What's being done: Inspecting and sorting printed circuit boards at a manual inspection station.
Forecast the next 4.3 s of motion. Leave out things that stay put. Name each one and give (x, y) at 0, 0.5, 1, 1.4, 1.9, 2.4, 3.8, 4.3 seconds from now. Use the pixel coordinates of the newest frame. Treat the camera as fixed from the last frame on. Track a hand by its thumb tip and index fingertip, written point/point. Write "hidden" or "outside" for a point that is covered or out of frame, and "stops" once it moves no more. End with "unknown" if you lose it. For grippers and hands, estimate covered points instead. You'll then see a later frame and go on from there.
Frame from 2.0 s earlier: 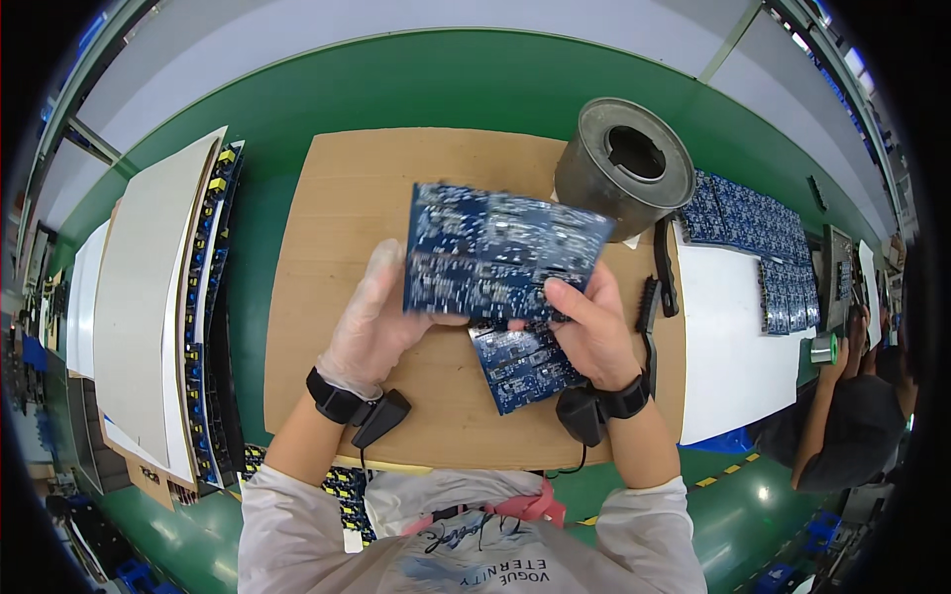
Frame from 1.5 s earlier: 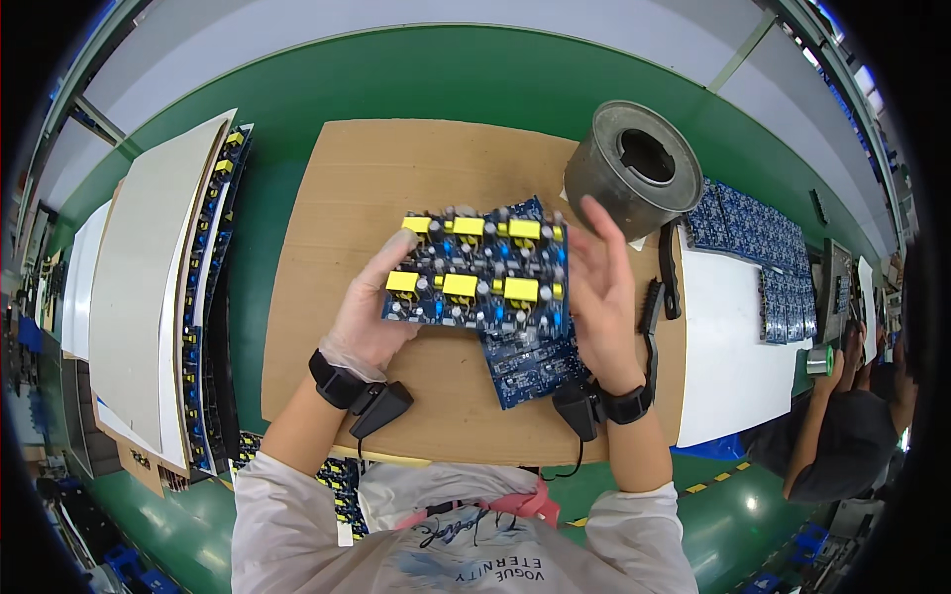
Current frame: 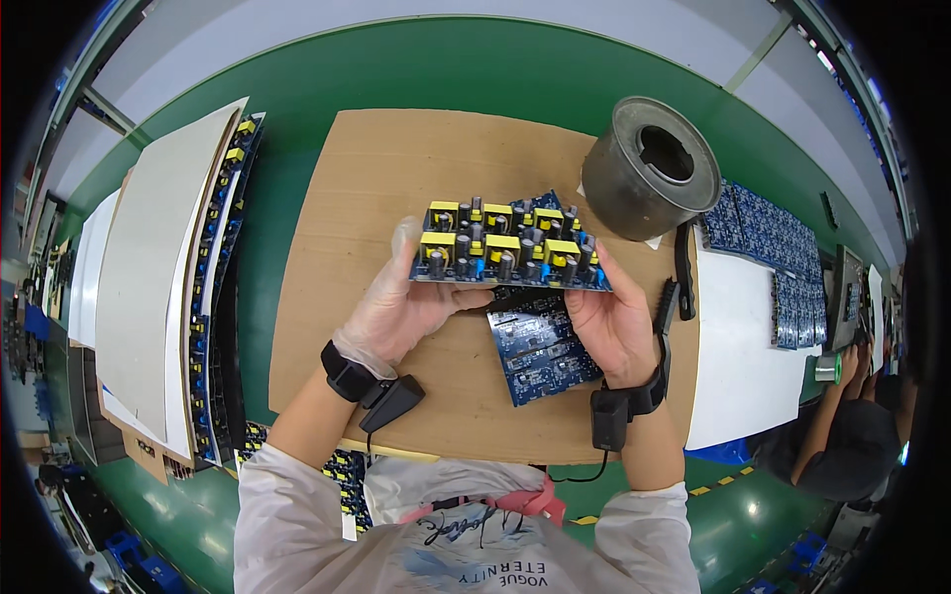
blue circuit board panel with yellow transformers: (508, 247) (501, 255) (500, 255) (503, 253) (499, 253) (501, 250) (500, 251) (494, 271)
left hand: (403, 222)/(470, 217) (389, 235)/(467, 206) (385, 253)/(468, 212) (386, 233)/(463, 215) (395, 253)/(460, 202) (407, 234)/(468, 210) (406, 222)/(467, 203) (376, 238)/(465, 207)
right hand: (605, 248)/(580, 235) (608, 252)/(575, 235) (606, 257)/(577, 238) (608, 254)/(578, 240) (595, 249)/(571, 241) (598, 253)/(570, 244) (608, 259)/(591, 246) (600, 270)/(580, 246)

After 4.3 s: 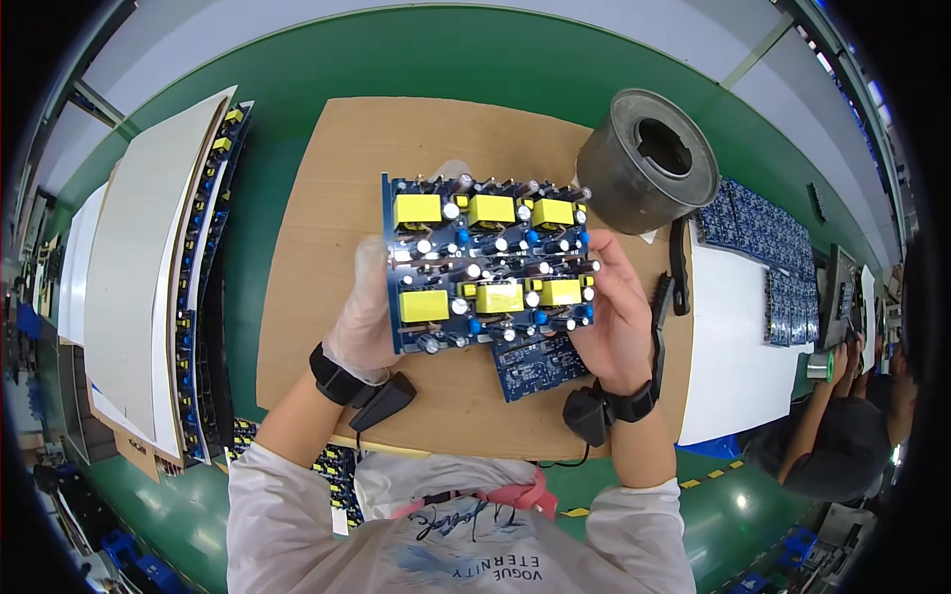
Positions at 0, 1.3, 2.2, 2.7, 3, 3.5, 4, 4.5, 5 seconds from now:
blue circuit board panel with yellow transformers: (487, 264) (513, 319) (495, 231) (501, 229) (503, 229) (511, 223) (514, 225) (502, 220) (468, 270)
left hand: (365, 230)/(458, 197) (438, 219)/(508, 228) (389, 205)/(445, 191) (399, 213)/(450, 201) (400, 215)/(454, 204) (408, 214)/(461, 202) (416, 217)/(454, 181) (404, 220)/(446, 189) (450, 312)/(416, 159)
right hand: (597, 264)/(576, 240) (556, 286)/(537, 247) (591, 250)/(544, 229) (608, 240)/(560, 244) (611, 238)/(558, 243) (615, 239)/(559, 244) (613, 245)/(563, 230) (595, 258)/(560, 244) (529, 300)/(518, 280)

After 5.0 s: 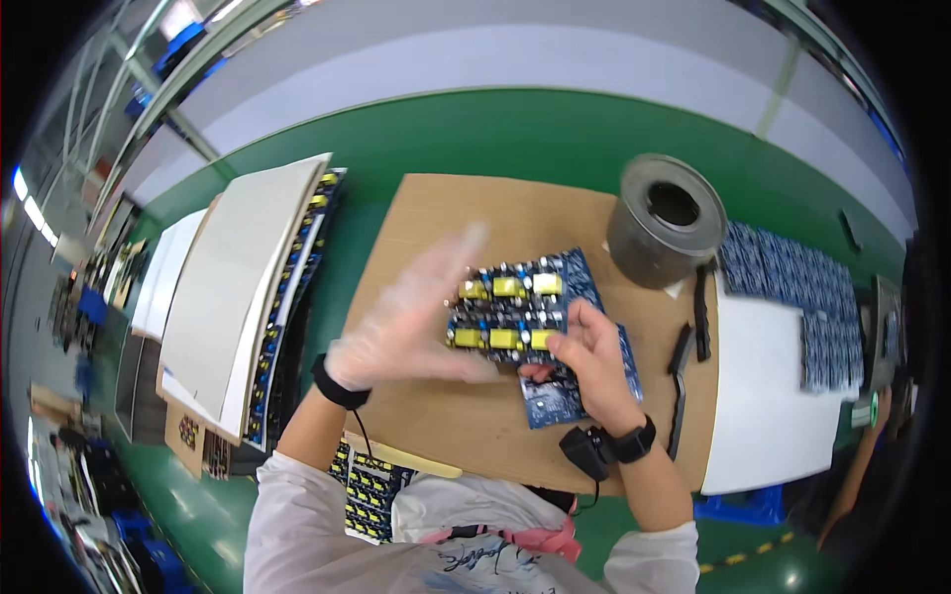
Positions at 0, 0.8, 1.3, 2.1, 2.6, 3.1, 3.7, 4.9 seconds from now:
blue circuit board panel with yellow transformers: (507, 313) (145, 479) (327, 531) (328, 511) hidden hidden hidden hidden
blue circuit board panel with yellow transformers: (568, 383) (568, 383) (568, 383) (568, 383) (570, 377) (561, 316) (533, 299) (523, 296)
left hand: (484, 337)/(463, 225) (165, 463)/(147, 453) (333, 523)/(332, 541) (311, 504)/(310, 497) (371, 440)/(387, 403) (451, 283)/(516, 285) (447, 278)/(493, 270) (448, 269)/(505, 263)
right hand: (551, 336)/(545, 322) (614, 304)/(570, 295) (599, 233)/(552, 246) (624, 294)/(630, 278) (627, 358)/(645, 353) (633, 290)/(634, 250) (615, 291)/(589, 269) (609, 296)/(587, 277)

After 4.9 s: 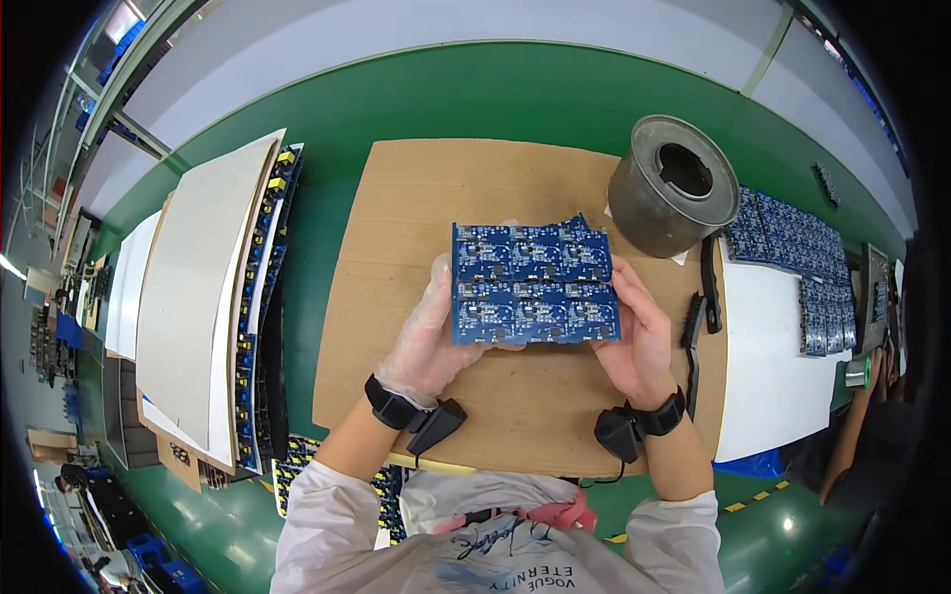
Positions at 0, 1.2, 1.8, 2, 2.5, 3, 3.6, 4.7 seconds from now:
left hand: (439, 257)/(500, 240) (461, 279)/(499, 247) (447, 266)/(486, 269) (445, 264)/(484, 268) (440, 274)/(493, 252) (442, 283)/(501, 255) (475, 290)/(511, 272) (454, 277)/(488, 264)
right hand: (621, 273)/(595, 251) (618, 286)/(575, 252) (618, 276)/(582, 251) (622, 273)/(583, 257) (632, 264)/(585, 259) (630, 263)/(591, 265) (619, 282)/(589, 267) (633, 308)/(598, 247)

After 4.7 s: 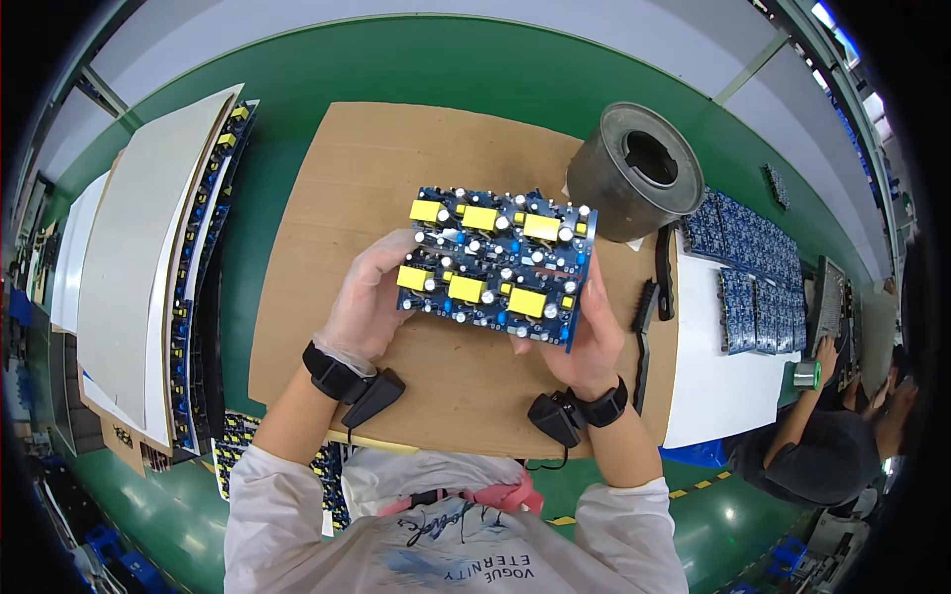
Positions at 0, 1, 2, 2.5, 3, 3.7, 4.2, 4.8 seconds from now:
blue circuit board panel with yellow transformers: (496, 263) (488, 250) (507, 241) (421, 307) (471, 351) (488, 239) (491, 238) (499, 246)
left hand: (403, 240)/(439, 230) (378, 256)/(463, 241) (432, 312)/(480, 239) (388, 226)/(434, 223) (440, 260)/(482, 285) (389, 226)/(423, 218) (388, 228)/(429, 220) (398, 242)/(444, 222)
right hand: (593, 285)/(558, 222) (582, 265)/(542, 227) (555, 264)/(521, 246) (569, 263)/(506, 241) (521, 299)/(497, 285) (578, 247)/(544, 232) (587, 247)/(550, 229) (595, 253)/(558, 230)

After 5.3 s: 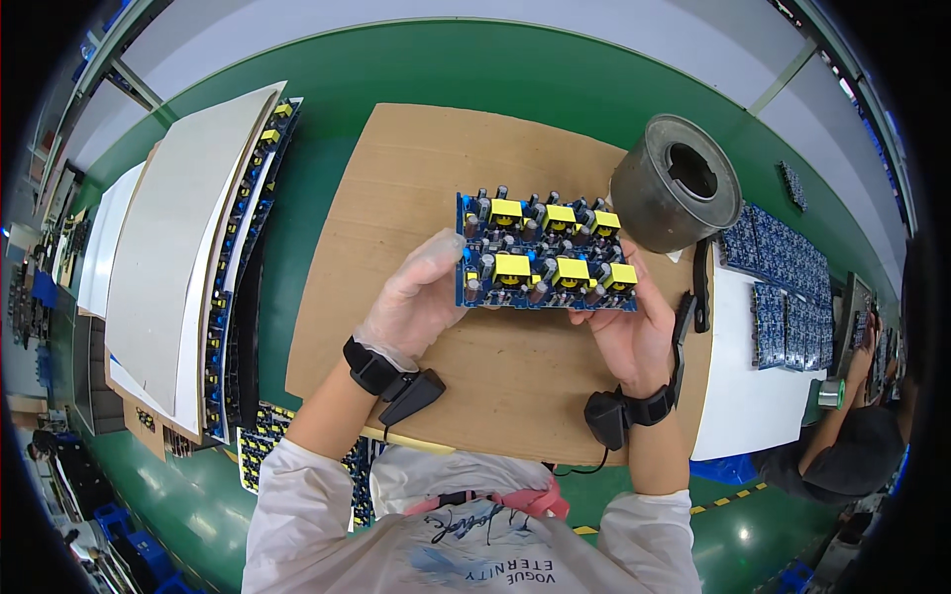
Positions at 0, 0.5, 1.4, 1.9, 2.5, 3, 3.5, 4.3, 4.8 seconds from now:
blue circuit board panel with yellow transformers: (544, 254) (539, 239) (530, 242) (471, 292) (226, 511) (344, 511) (344, 509) (298, 536) (298, 536)
left hand: (444, 248)/(488, 221) (453, 247)/(484, 226) (463, 246)/(450, 181) (462, 365)/(391, 243) (238, 492)/(230, 505) (347, 502)/(342, 530) (346, 498)/(332, 524) (189, 448)/(176, 439) (181, 404)/(167, 383)
right hand: (640, 262)/(606, 238) (627, 264)/(607, 238) (604, 268)/(597, 239) (574, 320)/(542, 271) (656, 239)/(622, 212) (645, 208)/(614, 196) (620, 209)/(584, 183) (233, 423)/(197, 401) (313, 415)/(297, 396)

